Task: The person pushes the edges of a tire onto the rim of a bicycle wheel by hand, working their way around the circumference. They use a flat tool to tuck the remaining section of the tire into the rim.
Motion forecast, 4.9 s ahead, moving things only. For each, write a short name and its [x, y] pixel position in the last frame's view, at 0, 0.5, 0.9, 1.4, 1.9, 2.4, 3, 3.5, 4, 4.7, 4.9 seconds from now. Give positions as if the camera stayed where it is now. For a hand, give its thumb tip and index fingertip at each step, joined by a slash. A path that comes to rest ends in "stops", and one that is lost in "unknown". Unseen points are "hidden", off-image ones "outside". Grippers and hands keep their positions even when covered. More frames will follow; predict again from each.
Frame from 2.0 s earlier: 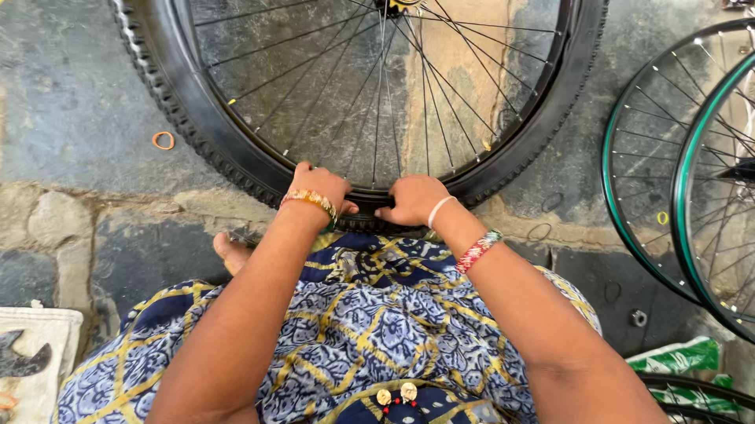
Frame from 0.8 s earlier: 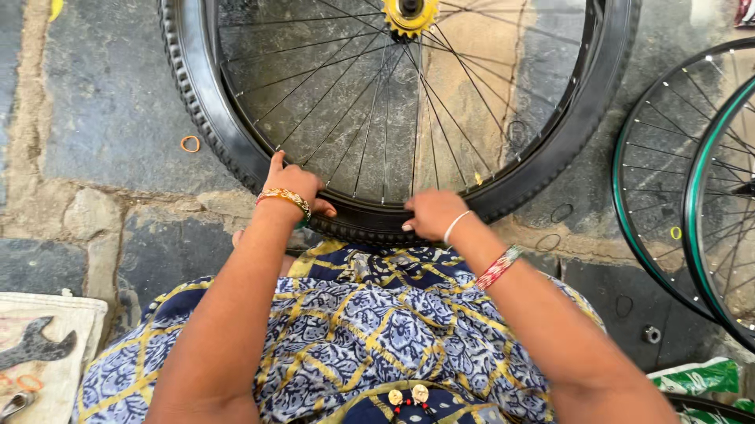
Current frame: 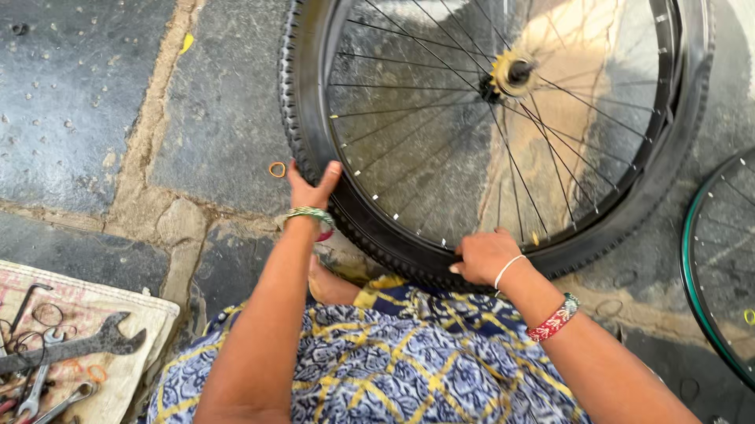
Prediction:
bicycle wheel with black knobby tire: [495, 100] [478, 86] [475, 83] [473, 89] [468, 90] [475, 98] stops
left hand: [335, 164]/[293, 157] [328, 161]/[310, 152] [330, 170]/[299, 156] [334, 170]/[316, 150] [334, 173]/[315, 152] [328, 174]/[315, 154] [317, 162]/[316, 154] [327, 168]/[325, 158] [328, 169]/[328, 159] [337, 165]/[332, 152] [338, 165]/[331, 152]
right hand: [457, 271]/[465, 261] [351, 30]/[317, 44] outside/[287, 37] outside outside [330, 126]/[351, 111] [311, 105]/[332, 103] [312, 25]/[339, 12] [310, 39]/[330, 45] [314, 20]/[341, 19] [329, 59]/[341, 40]

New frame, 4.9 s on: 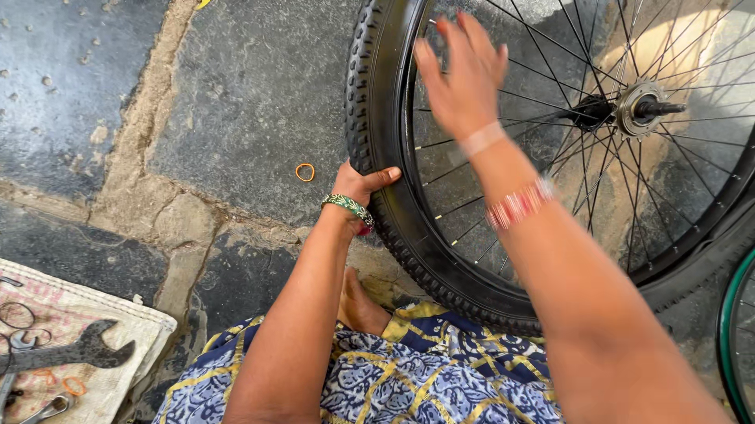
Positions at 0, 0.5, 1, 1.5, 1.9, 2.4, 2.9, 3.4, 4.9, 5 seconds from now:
bicycle wheel with black knobby tire: [584, 124] [598, 122] [598, 125] [601, 134] [590, 147] [585, 148] [581, 152] [584, 155] [597, 130] [597, 121]
left hand: [397, 174]/[387, 154] [401, 171]/[388, 150] [399, 163]/[371, 138] [402, 180]/[395, 170] [397, 181]/[391, 169] [391, 182]/[385, 171] [393, 181]/[386, 163] [393, 183]/[386, 167] [372, 92]/[341, 73] [377, 58]/[349, 51]
right hand: [422, 48]/[441, 25] [438, 235]/[442, 223] [419, 236]/[436, 230] [414, 211]/[428, 203] [477, 286]/[472, 270] [449, 254]/[465, 275] [477, 268]/[468, 276] [489, 285]/[516, 311] [415, 216]/[426, 205] [414, 217]/[427, 202]

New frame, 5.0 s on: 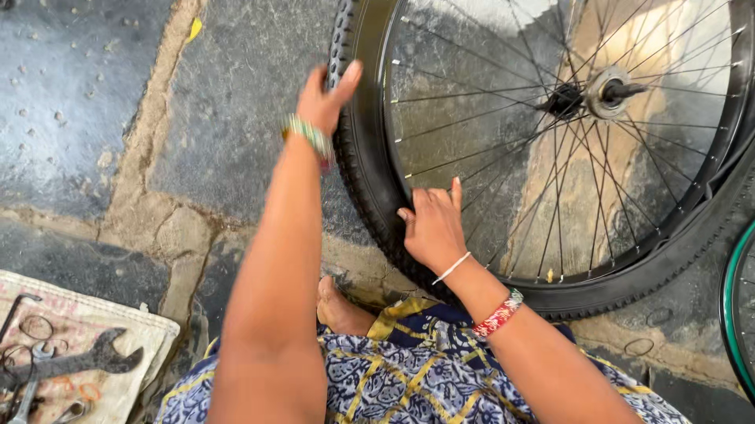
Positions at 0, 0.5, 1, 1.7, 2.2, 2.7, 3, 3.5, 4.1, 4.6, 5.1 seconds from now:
bicycle wheel with black knobby tire: [564, 112] [542, 107] [550, 113] [569, 125] [556, 128] stops
left hand: [356, 71]/[332, 68] [356, 50]/[353, 31] [381, 41]/[325, 1] [382, 184]/[319, 159] [409, 228]/[401, 210] [410, 223]/[405, 209] [410, 223]/[406, 208] [404, 220]/[400, 207] [406, 220]/[406, 206] [408, 218]/[405, 203] [408, 213]/[401, 201]
right hand: [403, 216]/[414, 201] [400, 218]/[408, 201] [406, 211]/[413, 196] [404, 180]/[415, 175] [378, 165]/[396, 167] [444, 254]/[439, 231] [440, 253]/[440, 231] [463, 221]/[451, 221] [413, 204]/[409, 179] [413, 163]/[419, 149] [382, 147]/[398, 147]

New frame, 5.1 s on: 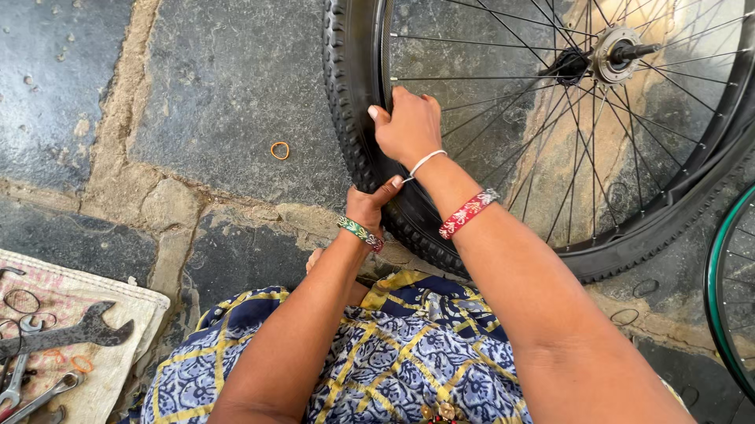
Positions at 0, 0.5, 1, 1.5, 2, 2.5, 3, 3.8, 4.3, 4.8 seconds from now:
bicycle wheel with black knobby tire: [560, 88] [559, 92] [562, 96] [548, 115] [554, 120] [564, 127] [563, 125] [574, 73] [571, 82] [555, 73]
left hand: [401, 181]/[394, 170] [393, 182]/[391, 167] [393, 178]/[391, 167] [387, 171]/[379, 155] [388, 178]/[383, 167] [388, 181]/[386, 167] [387, 177]/[384, 163] [374, 18]/[357, 7] [373, 19]/outside outside
right hand: [373, 112]/[390, 112] [380, 116]/[394, 104] [405, 203]/[420, 176] [416, 234]/[436, 199] [438, 240]/[447, 229] [438, 239]/[440, 228] [424, 229]/[440, 228] [430, 222]/[442, 213] [425, 217]/[438, 210] [428, 227]/[440, 216]

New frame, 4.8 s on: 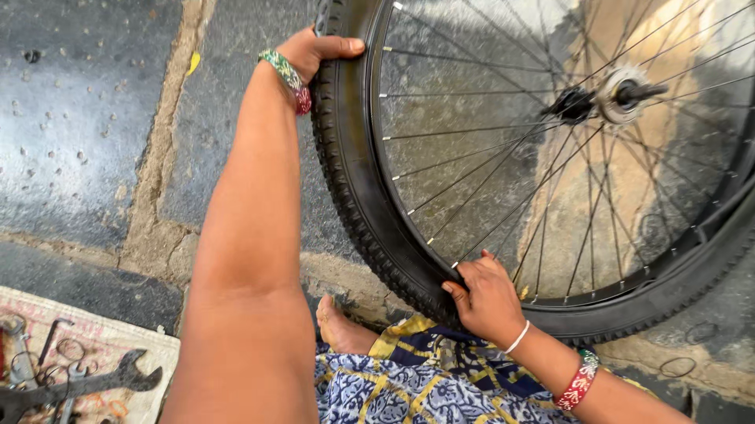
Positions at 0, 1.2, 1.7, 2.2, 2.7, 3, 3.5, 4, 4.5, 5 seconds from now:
bicycle wheel with black knobby tire: [566, 120] [580, 139] [609, 160] [593, 168] [590, 171] [589, 173] [597, 177] [593, 180] [584, 170] [589, 177]
left hand: [359, 51]/[361, 42] [395, 161]/[317, 119] [417, 252]/[409, 239] [414, 253]/[408, 244] [409, 257]/[405, 246] [413, 263]/[408, 246] [422, 259]/[416, 242] [392, 227]/[382, 216] [414, 247]/[400, 229] [410, 248]/[401, 228]
right hand: [446, 286]/[459, 272] [434, 264]/[444, 257] [420, 221]/[433, 219] [504, 307]/[496, 286] [481, 289]/[488, 284] [436, 276]/[450, 260] [439, 270]/[453, 258] [414, 248]/[431, 246] [471, 285]/[470, 272] [467, 284]/[468, 277]

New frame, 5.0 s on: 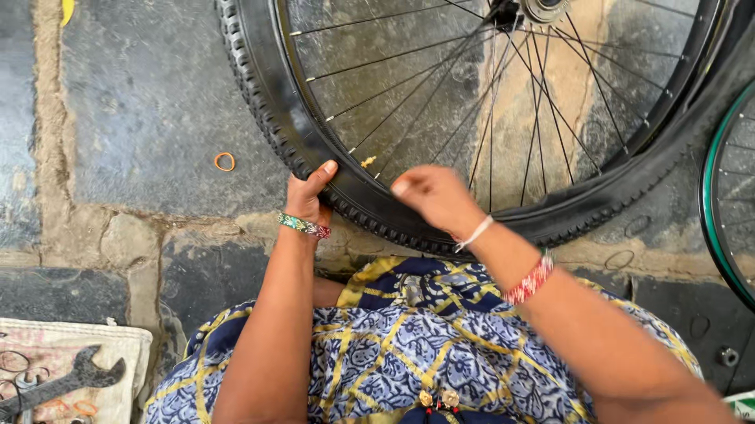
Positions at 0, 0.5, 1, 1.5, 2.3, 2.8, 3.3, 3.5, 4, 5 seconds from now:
bicycle wheel with black knobby tire: [493, 61] [488, 61] [405, 52] [469, 81] [504, 56] [492, 61] [503, 70] [500, 65] [505, 64] [511, 60]
flat metal tire lever: [634, 290] [634, 290] [634, 290] [634, 290] [422, 152] [407, 150] [374, 191] [359, 209] hidden hidden
left hand: [333, 165]/[324, 149] [333, 162]/[323, 146] [306, 167]/[309, 165] [349, 156]/[346, 145] [346, 158]/[330, 143] [343, 158]/[330, 141] [343, 160]/[329, 144] [340, 162]/[327, 143] [347, 157]/[336, 141] [343, 156]/[333, 134]
right hand: [392, 191]/[395, 187] [388, 196]/[391, 167] [359, 208]/[365, 179] [650, 318]/[656, 313] [483, 166]/[465, 152] [450, 128]/[435, 124] [388, 166]/[379, 152] [338, 281]/[332, 254] [482, 362]/[476, 351] [497, 241]/[491, 235]

